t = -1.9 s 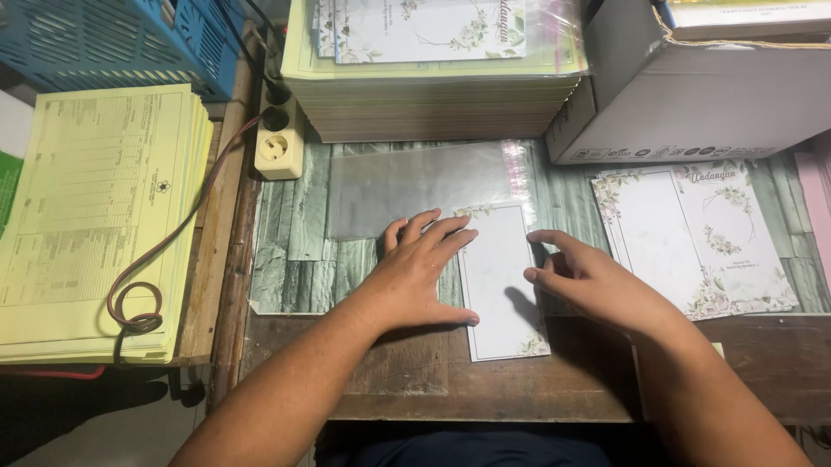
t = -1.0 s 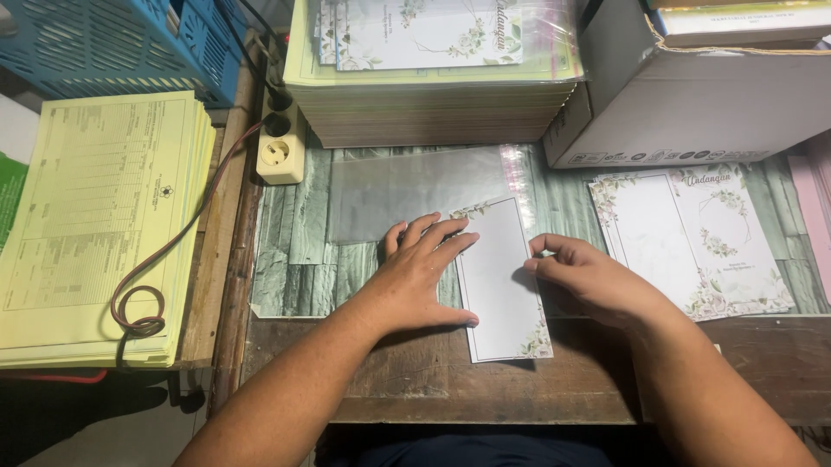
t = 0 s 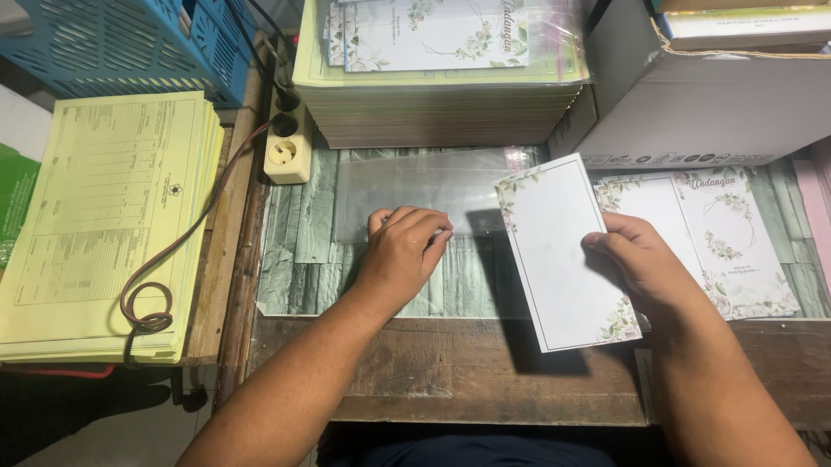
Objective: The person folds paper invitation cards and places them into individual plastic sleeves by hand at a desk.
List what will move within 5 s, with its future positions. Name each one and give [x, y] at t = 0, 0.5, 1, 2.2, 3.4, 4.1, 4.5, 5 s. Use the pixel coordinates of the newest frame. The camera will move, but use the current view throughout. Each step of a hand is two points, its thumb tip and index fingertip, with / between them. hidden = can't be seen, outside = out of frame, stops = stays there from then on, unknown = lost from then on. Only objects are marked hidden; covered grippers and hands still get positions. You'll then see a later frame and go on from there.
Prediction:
floral invitation card: [567, 253] [563, 246] [499, 257] [526, 268] [590, 188] [555, 194] [548, 212] [530, 227]
clear plastic sleeve: [438, 193] [465, 204] [471, 246] [482, 296] [463, 340] [458, 343] [446, 336] [445, 330]
left hand: [447, 235]/[450, 235] [417, 205]/[421, 203] [424, 212]/[436, 216] [436, 221]/[437, 214] [463, 274]/[465, 237] [463, 264]/[463, 240] [459, 257]/[460, 237] [460, 273]/[461, 239]
right hand: [587, 241]/[596, 250] [583, 247]/[575, 260] [535, 260]/[545, 280] [556, 250]/[544, 260] [576, 227]/[585, 207] [564, 235]/[572, 213] [555, 250]/[557, 229] [551, 253]/[558, 222]

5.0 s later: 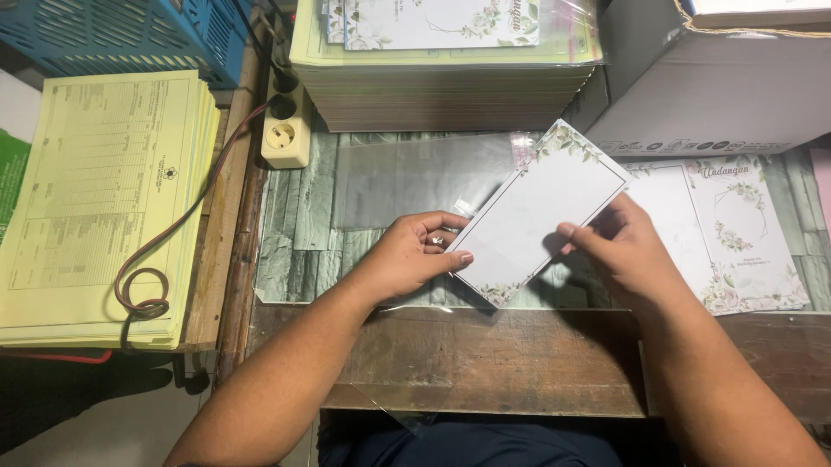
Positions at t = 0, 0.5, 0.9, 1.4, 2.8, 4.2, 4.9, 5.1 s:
floral invitation card: [538, 213] [491, 268] [469, 294] [458, 303] [512, 241] [344, 65] outside outside
clear plastic sleeve: [448, 318] [452, 315] [462, 304] [458, 303] [512, 221] [335, 52] outside outside
left hand: [464, 260]/[466, 225] [472, 259]/[474, 229] [470, 260]/[470, 224] [462, 260]/[466, 240] [466, 235]/[463, 228] [355, 128]/[332, 124] outside [558, 86]/[533, 27]
right hand: [559, 240]/[566, 208] [556, 242]/[550, 210] [537, 260]/[525, 230] [543, 264]/[524, 249] [560, 226]/[557, 219] [550, 242]/[539, 218] [535, 257]/[524, 247] [543, 255]/[536, 247]

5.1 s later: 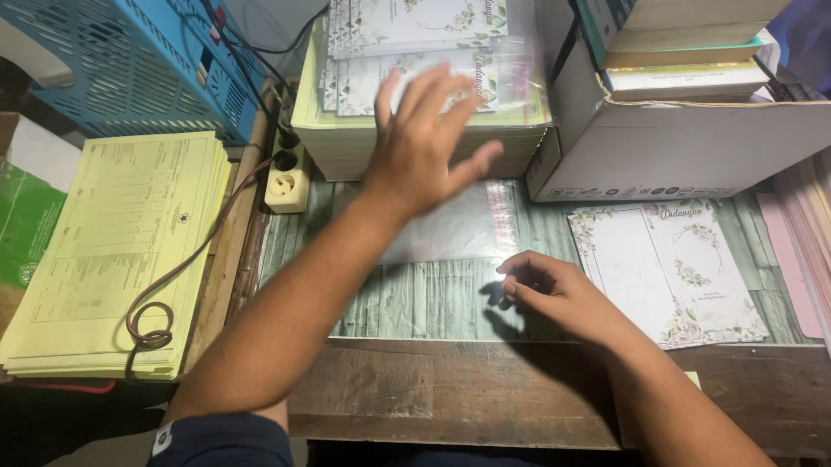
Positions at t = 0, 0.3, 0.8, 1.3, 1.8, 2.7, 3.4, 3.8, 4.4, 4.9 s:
floral invitation card: [665, 272] [665, 272] [658, 271] [659, 269] [666, 269] [626, 239] [501, 282] [476, 295] [484, 313] [482, 312]
left hand: [498, 147]/[480, 101] [456, 303]/[454, 284] [444, 286]/[444, 277] [440, 280]/[440, 278] [439, 279]/[439, 279] [441, 278]/[439, 268] [436, 273]/[436, 242] [435, 280]/[442, 261] [448, 311]/[448, 271] [452, 313]/[453, 268]
right hand: [506, 287]/[502, 281] [577, 259]/[607, 224] [578, 270]/[611, 226] [643, 255]/[636, 215] [617, 255]/[631, 226] [636, 337]/[652, 278] [550, 249]/[556, 223] [477, 320]/[461, 268] [505, 290]/[482, 262] [527, 363]/[518, 356]

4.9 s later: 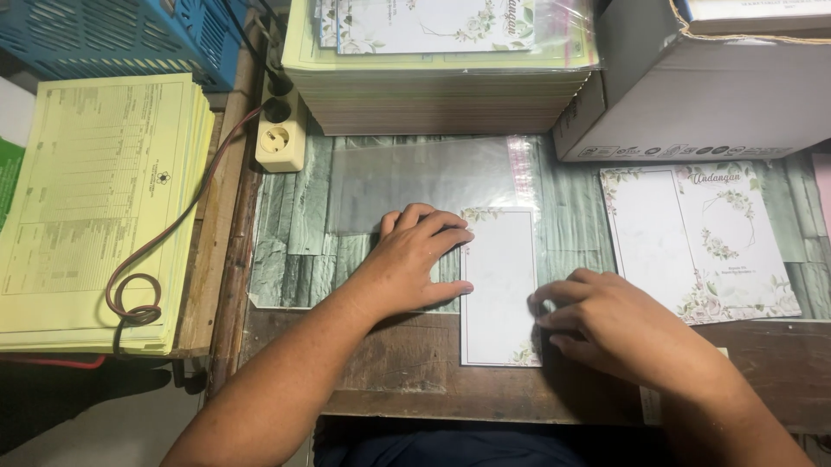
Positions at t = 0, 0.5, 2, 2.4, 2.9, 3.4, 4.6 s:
floral invitation card: [500, 287] [503, 286] [528, 347] [531, 276] [484, 297] [496, 307] [590, 173]
clear plastic sleeve: [428, 183] [428, 183] [432, 187] [465, 227] [478, 296] [472, 296] [449, 332]
left hand: [470, 291]/[471, 240] [468, 291]/[468, 239] [445, 217]/[451, 211] [406, 194]/[414, 188] [432, 212]/[445, 208] [433, 216]/[444, 204] [464, 265]/[459, 255]
right hand: [552, 345]/[540, 337] [538, 287]/[543, 247] [553, 342]/[554, 354] [555, 293]/[532, 294] [513, 288]/[524, 310] [518, 292]/[527, 313] [590, 218]/[600, 226]

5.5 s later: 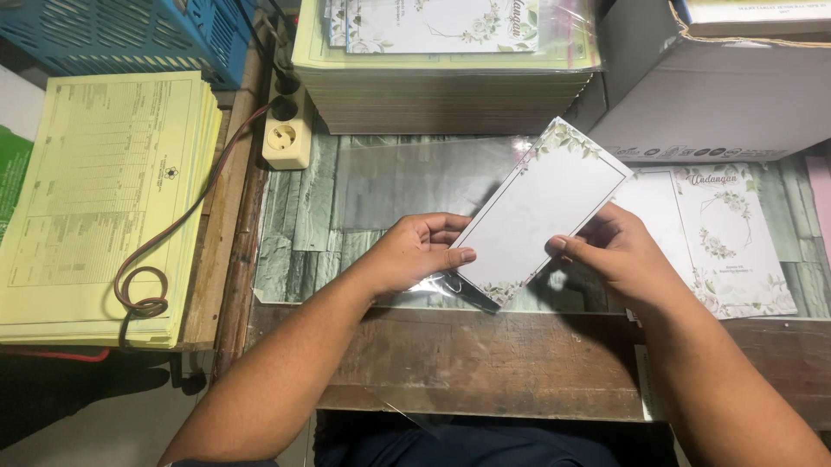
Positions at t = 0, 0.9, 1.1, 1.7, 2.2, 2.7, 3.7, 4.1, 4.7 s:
floral invitation card: [541, 211] [490, 272] [471, 295] [470, 297] [451, 317] [502, 288] [510, 251] [508, 252] [500, 259]
clear plastic sleeve: [448, 318] [450, 315] [459, 306] [466, 299] [451, 317] [508, 273] [512, 238] [510, 237] [504, 241]
left hand: [469, 257]/[474, 226] [461, 260]/[468, 232] [466, 260]/[473, 232] [464, 262]/[469, 240] [470, 261]/[474, 241] [461, 260]/[473, 242] [463, 251]/[468, 230] [458, 253]/[461, 227] [454, 250]/[460, 230]
right hand: [550, 250]/[552, 228] [551, 254]/[545, 216] [545, 267]/[531, 238] [552, 251]/[540, 241] [532, 285]/[521, 272] [581, 219]/[595, 171] [557, 240]/[557, 203] stops

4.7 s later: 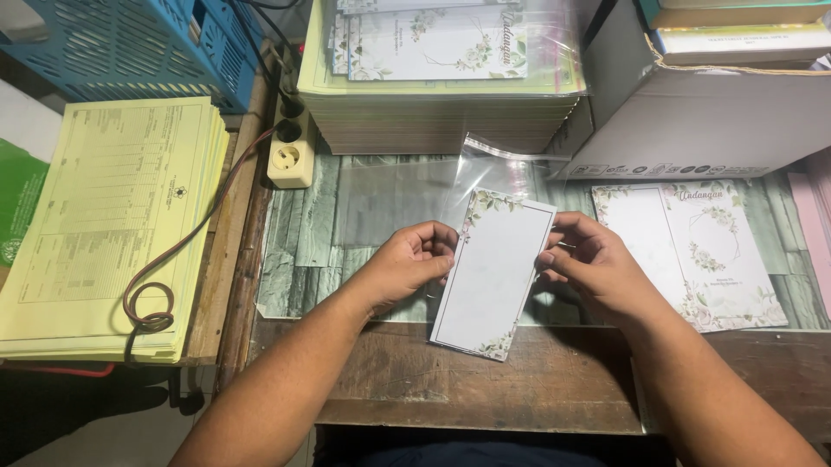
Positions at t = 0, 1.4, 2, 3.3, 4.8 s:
floral invitation card: [493, 274] outside outside outside hidden
clear plastic sleeve: [497, 256] outside outside outside hidden
floral invitation card: [687, 254] [687, 254] [687, 254] [570, 266] [483, 285]
left hand: [450, 265]/[456, 246] [482, 15]/outside [485, 291]/[486, 269] [463, 261]/[461, 227] [442, 259]/[445, 225]
right hand: [548, 256]/[545, 225] [534, 279]/[521, 264] [589, 254]/[619, 225] [677, 252]/[685, 203] [490, 311]/[474, 267]

